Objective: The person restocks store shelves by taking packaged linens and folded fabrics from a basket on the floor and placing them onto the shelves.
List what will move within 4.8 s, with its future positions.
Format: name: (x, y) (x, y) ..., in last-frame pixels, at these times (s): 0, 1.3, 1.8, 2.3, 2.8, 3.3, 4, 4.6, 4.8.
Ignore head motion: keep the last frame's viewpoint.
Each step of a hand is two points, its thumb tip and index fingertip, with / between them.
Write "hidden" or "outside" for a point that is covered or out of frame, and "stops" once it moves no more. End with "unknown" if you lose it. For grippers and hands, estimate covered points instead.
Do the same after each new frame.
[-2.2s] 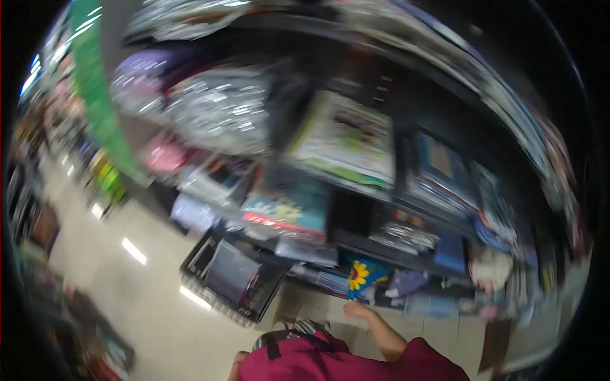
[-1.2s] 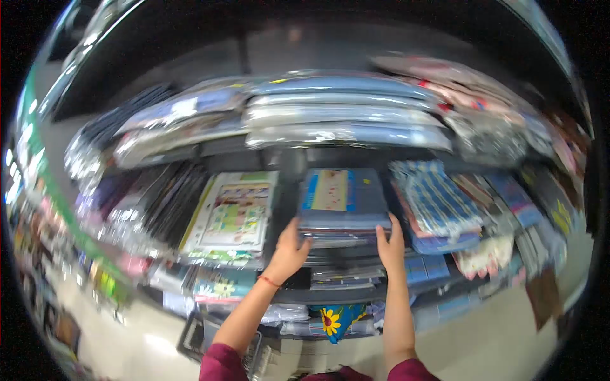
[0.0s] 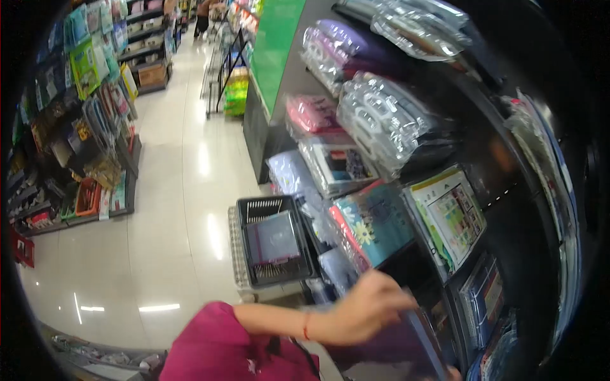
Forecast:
blue packaged sheet with yellow and light-blue label: (391, 348) (268, 232) (272, 236) stops
navy checked packaged sheet with pink label: (484, 293) (484, 293) (484, 293) (484, 293) (484, 293) (483, 294) (433, 344) (350, 338) (324, 318)
left hand: (376, 300)/(392, 284) (240, 262)/(242, 250) (264, 278)/(265, 265) (353, 356)/(366, 348) (444, 339)/(456, 335) (475, 309)/(486, 299) (405, 362)/(419, 360) (363, 321)/(375, 310) (319, 298)/(329, 286)
right hand: (415, 364)/(431, 357) (280, 249)/(291, 238) (289, 309)/(286, 308) (308, 357)/(308, 353) outside (478, 338)/(492, 338) outside (384, 370)/(396, 363) (354, 346)/(361, 336)

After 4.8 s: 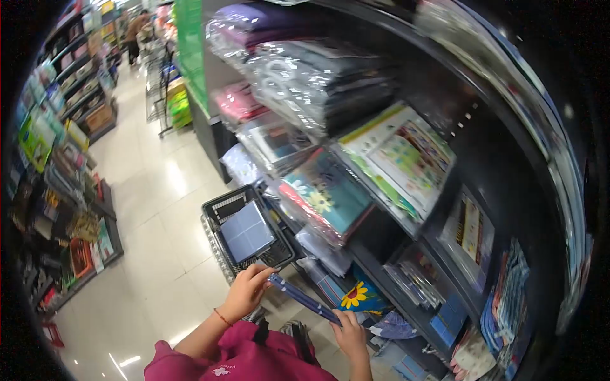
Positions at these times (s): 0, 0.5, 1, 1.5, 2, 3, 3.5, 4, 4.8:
navy checked packaged sheet with pink label: (305, 299) (264, 245) (244, 230) stops
grey and purple patterned packaged sheet: (469, 236) (469, 236) (469, 236) (469, 236) (469, 236) (462, 260) (420, 320) (342, 338) (243, 228)
left hand: (270, 285)/(275, 271) (199, 259)/(202, 245) (226, 259)/(234, 248) (325, 283)/(341, 278) (413, 285)/(421, 284) (432, 287)/(448, 277) (367, 361)/(372, 354) (328, 346)/(342, 333) (201, 260)/(200, 245)
right hand: (334, 324)/(338, 313) (278, 263)/(285, 257) (267, 285)/(266, 283) (304, 341)/(303, 341) (437, 325)/(445, 321) (463, 317)/(481, 308) (415, 369)/(421, 369) (350, 377)/(360, 373) (266, 249)/(272, 247)

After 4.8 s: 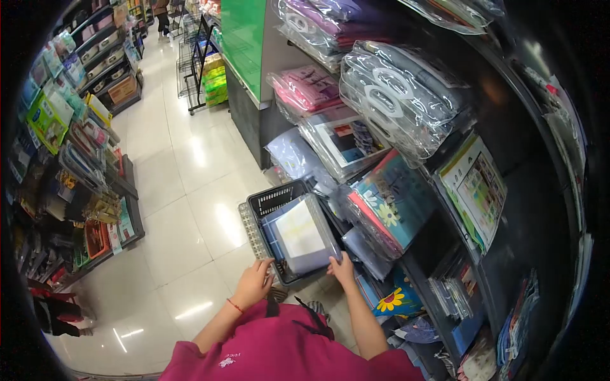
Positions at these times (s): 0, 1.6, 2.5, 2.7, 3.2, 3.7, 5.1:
green and white packaged linen: (474, 190) (474, 190) (470, 216) (474, 220) (470, 217) (435, 288) (284, 236)
left hand: (274, 278)/(274, 261) (447, 306)/(461, 302) (475, 292)/(484, 287) (471, 303)/(485, 295) (398, 318)/(406, 308) (400, 297)/(414, 299) (275, 273)/(270, 265)
right hand: (332, 259)/(337, 257) (351, 335)/(349, 331) (397, 326)/(393, 324) (455, 301)/(448, 299) (483, 284)/(476, 292) (453, 349)/(447, 335) (334, 268)/(339, 253)

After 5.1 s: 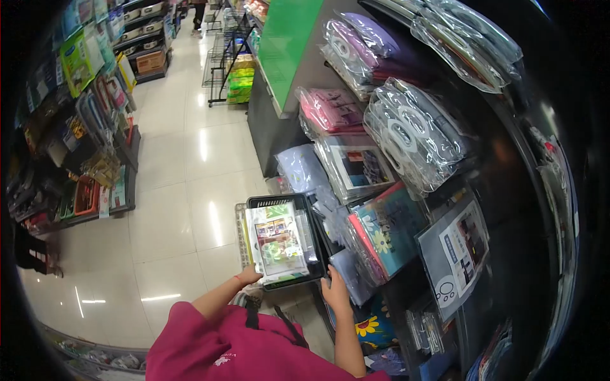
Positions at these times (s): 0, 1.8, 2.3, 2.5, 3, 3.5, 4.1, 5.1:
green and white packaged linen: (276, 242) (251, 226) stops
grey packaged sheet with paw print: (456, 253) (359, 287) (298, 266) (293, 245) (292, 238) stops
grey packaged sheet with yellow print: hidden (465, 232) (465, 232) (465, 232) (465, 232) (464, 231) (431, 261) (268, 294)
left hand: (261, 274)/(258, 266) (302, 285)/(311, 271) (261, 285)/(258, 282) (256, 271)/(250, 267) (274, 288)/(269, 281) (278, 290)/(277, 281) (307, 280)/(310, 282) (261, 283)/(268, 267)
right hand: (324, 279)/(331, 266) (365, 317)/(366, 311) (309, 274)/(313, 267) (322, 258)/(337, 248) (354, 301)/(354, 296) (442, 259)/(461, 249) (399, 307)/(406, 297) (301, 314)/(298, 310)

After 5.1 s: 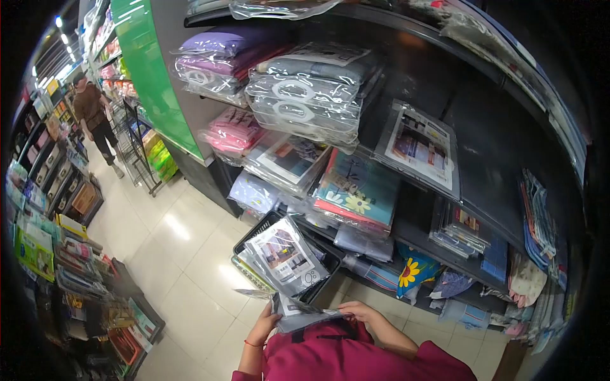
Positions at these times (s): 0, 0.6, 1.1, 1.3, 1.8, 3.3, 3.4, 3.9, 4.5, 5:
grey packaged sheet with yellow print: (303, 314) (292, 252) (292, 252) (292, 252) (292, 252) hidden hidden hidden hidden hidden
grey packaged sheet with bunk-bed photo: (421, 150) (421, 150) (421, 150) (421, 150) (420, 162) (295, 257) stops
left hand: (281, 316)/(278, 299) (272, 307)/(264, 296) (288, 311)/(284, 300) (298, 305)/(295, 293) (306, 317)/(300, 308) (302, 327)/(302, 320) (300, 324)/(299, 316) (301, 316)/(304, 306) (312, 323)/(310, 315) (378, 312)/(378, 303)
right hand: (340, 311)/(336, 309) (349, 260)/(355, 246) (419, 222)/(417, 219) (435, 188)/(443, 171) (431, 210)/(437, 195) (350, 306)/(352, 296) (347, 314)/(350, 307) (344, 325)/(345, 320) (348, 324)/(349, 320) (435, 304)/(433, 302)

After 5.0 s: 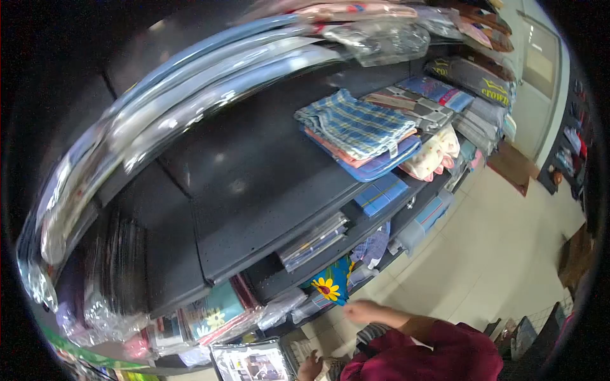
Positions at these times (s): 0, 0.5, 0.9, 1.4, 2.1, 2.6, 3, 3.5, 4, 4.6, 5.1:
stack of folded cloths with blue plaid top: (357, 130) (361, 130) (363, 132) (379, 184) (383, 200) (297, 280) (251, 366) (247, 375) stops
left hand: (322, 357)/(316, 350) (363, 324)/(355, 317) (379, 324)/(378, 320) (370, 247)/(361, 237) (389, 247)/(359, 232) (326, 365)/(293, 355) outside outside outside outside outside
right hand: (347, 316)/(346, 313) (398, 152)/(386, 169) (395, 158)/(391, 175) (423, 235)/(418, 253) (420, 191)/(410, 190) (343, 276)/(339, 251) (246, 366)/(238, 351) (304, 356)/(304, 356) (367, 357)/(369, 358) (323, 357)/(326, 355) (256, 359)/(254, 346)

